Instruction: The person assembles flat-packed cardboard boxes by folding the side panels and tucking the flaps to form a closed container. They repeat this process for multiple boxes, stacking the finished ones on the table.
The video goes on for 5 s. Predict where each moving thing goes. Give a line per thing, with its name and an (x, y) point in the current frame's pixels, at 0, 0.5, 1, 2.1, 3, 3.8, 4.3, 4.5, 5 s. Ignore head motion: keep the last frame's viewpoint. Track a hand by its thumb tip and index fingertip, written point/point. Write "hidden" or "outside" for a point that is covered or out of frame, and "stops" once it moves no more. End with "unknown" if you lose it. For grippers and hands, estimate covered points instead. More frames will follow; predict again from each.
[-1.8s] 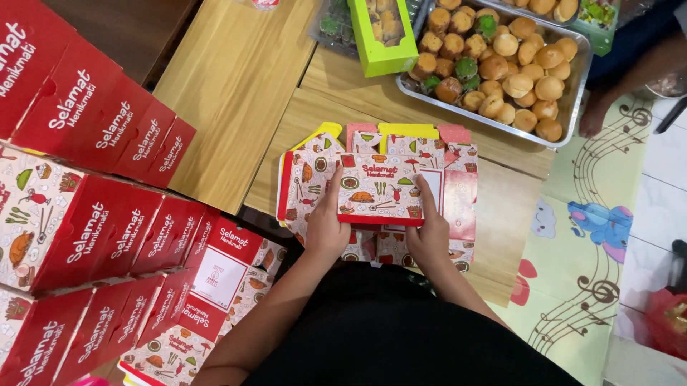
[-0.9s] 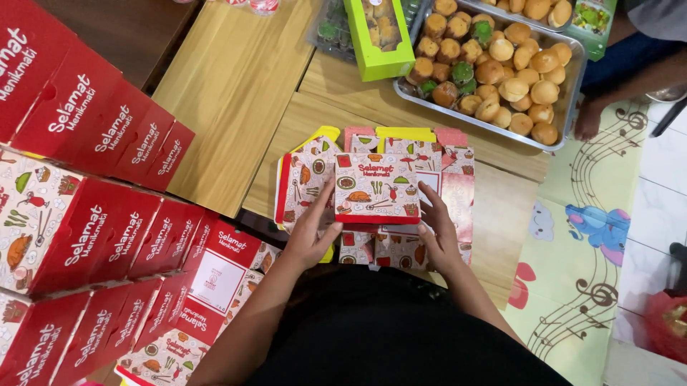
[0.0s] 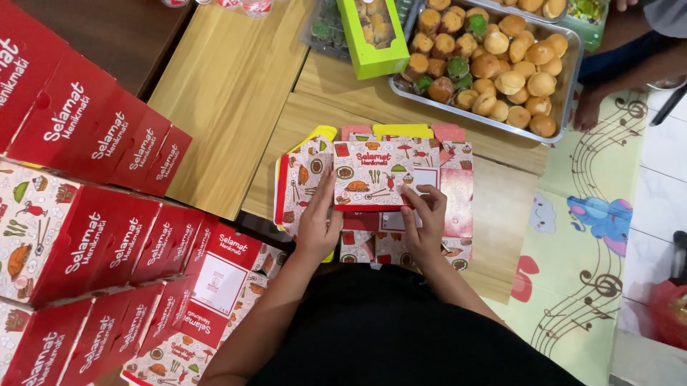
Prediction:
red and white printed snack box: (374, 176) (373, 176) (372, 177) (375, 176) (374, 175) (370, 177) (390, 172) (383, 180) (381, 191)
left hand: (337, 205)/(334, 169) (339, 207)/(336, 175) (342, 208)/(343, 182) (334, 182)/(326, 160) (346, 180)/(324, 153) (333, 185)/(324, 160) (372, 202)/(360, 168) (391, 225)/(359, 165) (413, 236)/(371, 157)
right hand: (403, 207)/(404, 185) (412, 202)/(407, 196) (403, 208)/(401, 205) (418, 191)/(418, 166) (415, 190)/(416, 169) (409, 188)/(410, 166) (425, 189)/(424, 163) (420, 191)/(418, 164) (388, 206)/(382, 171)

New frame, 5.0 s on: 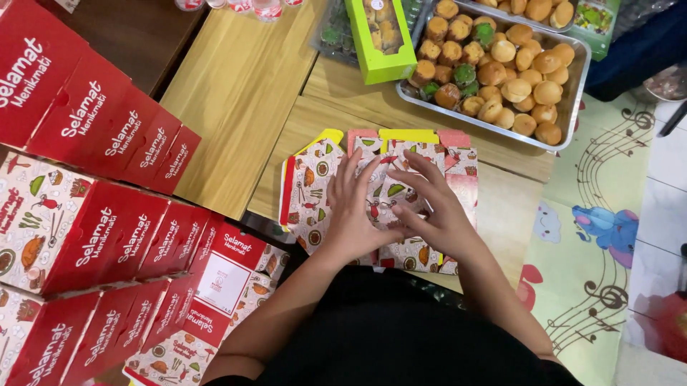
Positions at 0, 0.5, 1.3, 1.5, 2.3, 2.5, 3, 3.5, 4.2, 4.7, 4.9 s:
red and white printed snack box: (386, 193) (386, 191) (352, 167) (353, 167) (359, 169) (361, 171) (366, 172) (366, 171) (370, 164) stops
left hand: (418, 238)/(378, 159) (410, 236)/(380, 154) (324, 199)/(310, 153) (322, 191)/(303, 154) (327, 177)/(316, 156) (329, 178)/(317, 156) (336, 181)/(324, 157) (336, 179)/(326, 156) (369, 208)/(326, 147) (329, 189)/(334, 154) (327, 186)/(341, 150)
right hand: (393, 207)/(388, 172) (398, 196)/(386, 178) (411, 182)/(404, 163) (408, 194)/(402, 164) (381, 177)/(391, 151) (386, 174)/(398, 154) (394, 172)/(407, 154) (397, 171)/(411, 154) (400, 196)/(411, 158) (409, 184)/(410, 163) (414, 172)/(408, 160)

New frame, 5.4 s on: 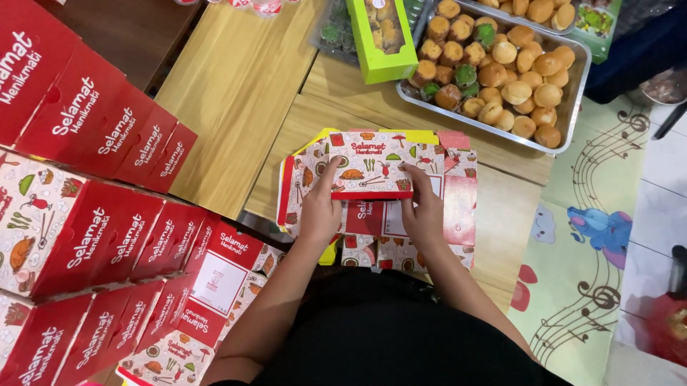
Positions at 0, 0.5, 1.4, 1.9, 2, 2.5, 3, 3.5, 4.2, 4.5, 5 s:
left hand: (332, 198)/(341, 159) (343, 200)/(339, 161) (348, 201)/(341, 163) (343, 197)/(338, 171) (345, 195)/(338, 171) (344, 201)/(325, 171) (328, 201)/(327, 173) (325, 197)/(326, 181) (314, 169)/(306, 145) (340, 192)/(340, 184) (354, 227)/(317, 147)
right hand: (406, 188)/(407, 166) (405, 196)/(403, 168) (403, 197)/(401, 190) (401, 198)/(399, 192) (399, 199)/(399, 194) (398, 201)/(398, 196) (396, 204)/(397, 198) (400, 206)/(398, 203) (487, 177)/(518, 168) (443, 181)/(430, 166) (401, 193)/(408, 164)

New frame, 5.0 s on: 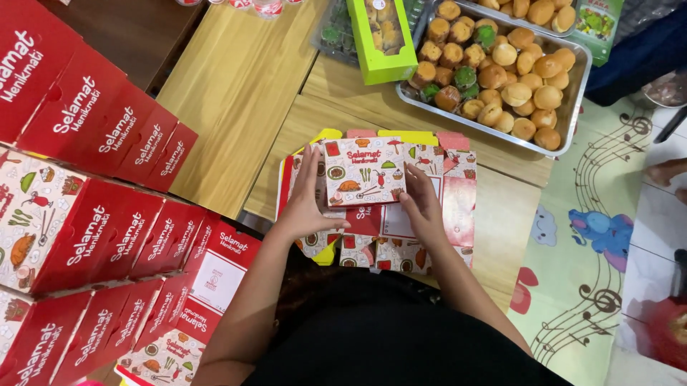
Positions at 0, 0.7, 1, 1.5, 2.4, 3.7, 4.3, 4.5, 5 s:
red and white printed snack box: (365, 172) (248, 119) (244, 108) (231, 89) (203, 78) (192, 88) stops
left hand: (352, 228)/(316, 148) (270, 153)/(226, 120) (270, 144)/(255, 121) (255, 106)/(263, 93) (226, 113)/(229, 70) (211, 93)/(217, 80) (338, 201)/(314, 169) (329, 195)/(299, 164) (319, 189)/(297, 171)
right hand: (400, 195)/(407, 165) (412, 188)/(410, 169) (406, 190)/(403, 173) (403, 193)/(398, 177) (400, 192)/(398, 179) (402, 193)/(398, 178) (440, 211)/(463, 190) (452, 211)/(481, 195) (455, 213)/(478, 192)

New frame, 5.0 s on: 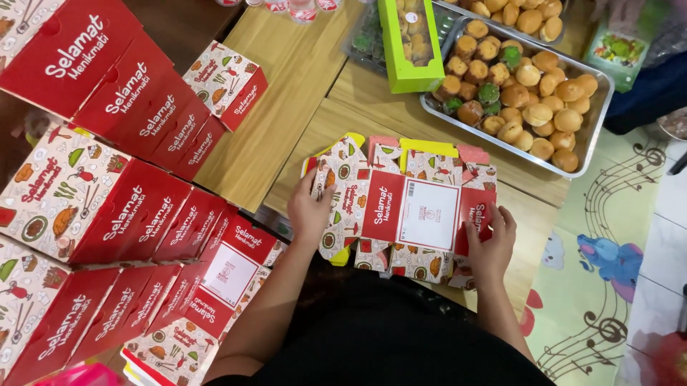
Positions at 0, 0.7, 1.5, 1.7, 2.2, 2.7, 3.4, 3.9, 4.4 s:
flat printed cardboard box blank: (399, 208) (401, 209) (428, 202) (450, 184) (388, 195) (393, 193) (406, 190) stops
left hand: (338, 189)/(318, 169) (322, 182)/(312, 166) (313, 180)/(304, 160) (293, 188)/(290, 180) (289, 205)/(301, 192) (326, 172)/(335, 144) (409, 161)/(395, 134) (410, 203)/(403, 170) (392, 203)/(383, 158)
right hand: (469, 223)/(494, 204) (478, 219)/(503, 202) (540, 220)/(553, 213) (570, 231)/(587, 215) (473, 226)/(472, 214) (455, 203)/(447, 184) (404, 215)/(406, 196) (421, 190)/(423, 170) (424, 208)/(439, 178)

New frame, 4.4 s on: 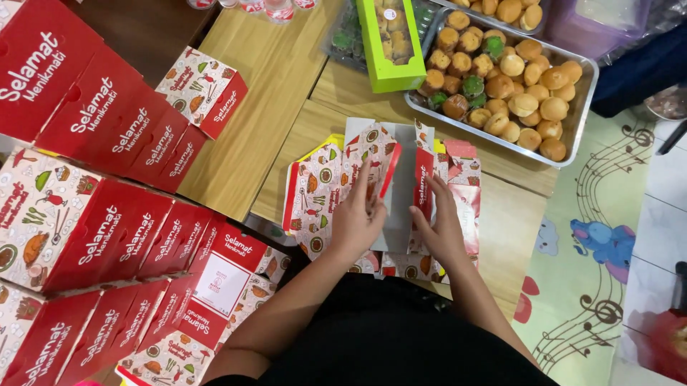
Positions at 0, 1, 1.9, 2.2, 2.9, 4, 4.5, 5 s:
left hand: (378, 204)/(366, 160) (334, 184)/(337, 177) (357, 194)/(327, 159) (358, 239)/(316, 190) (344, 169)/(328, 140) (352, 184)/(347, 158) (371, 157)/(354, 133) (369, 151)/(378, 159)
right hand: (411, 207)/(425, 175) (357, 244)/(349, 210) (346, 262)/(343, 217) (352, 240)/(347, 220) (336, 225)/(349, 181) (394, 241)/(383, 223) (381, 215)/(406, 174) (378, 214)/(418, 172)

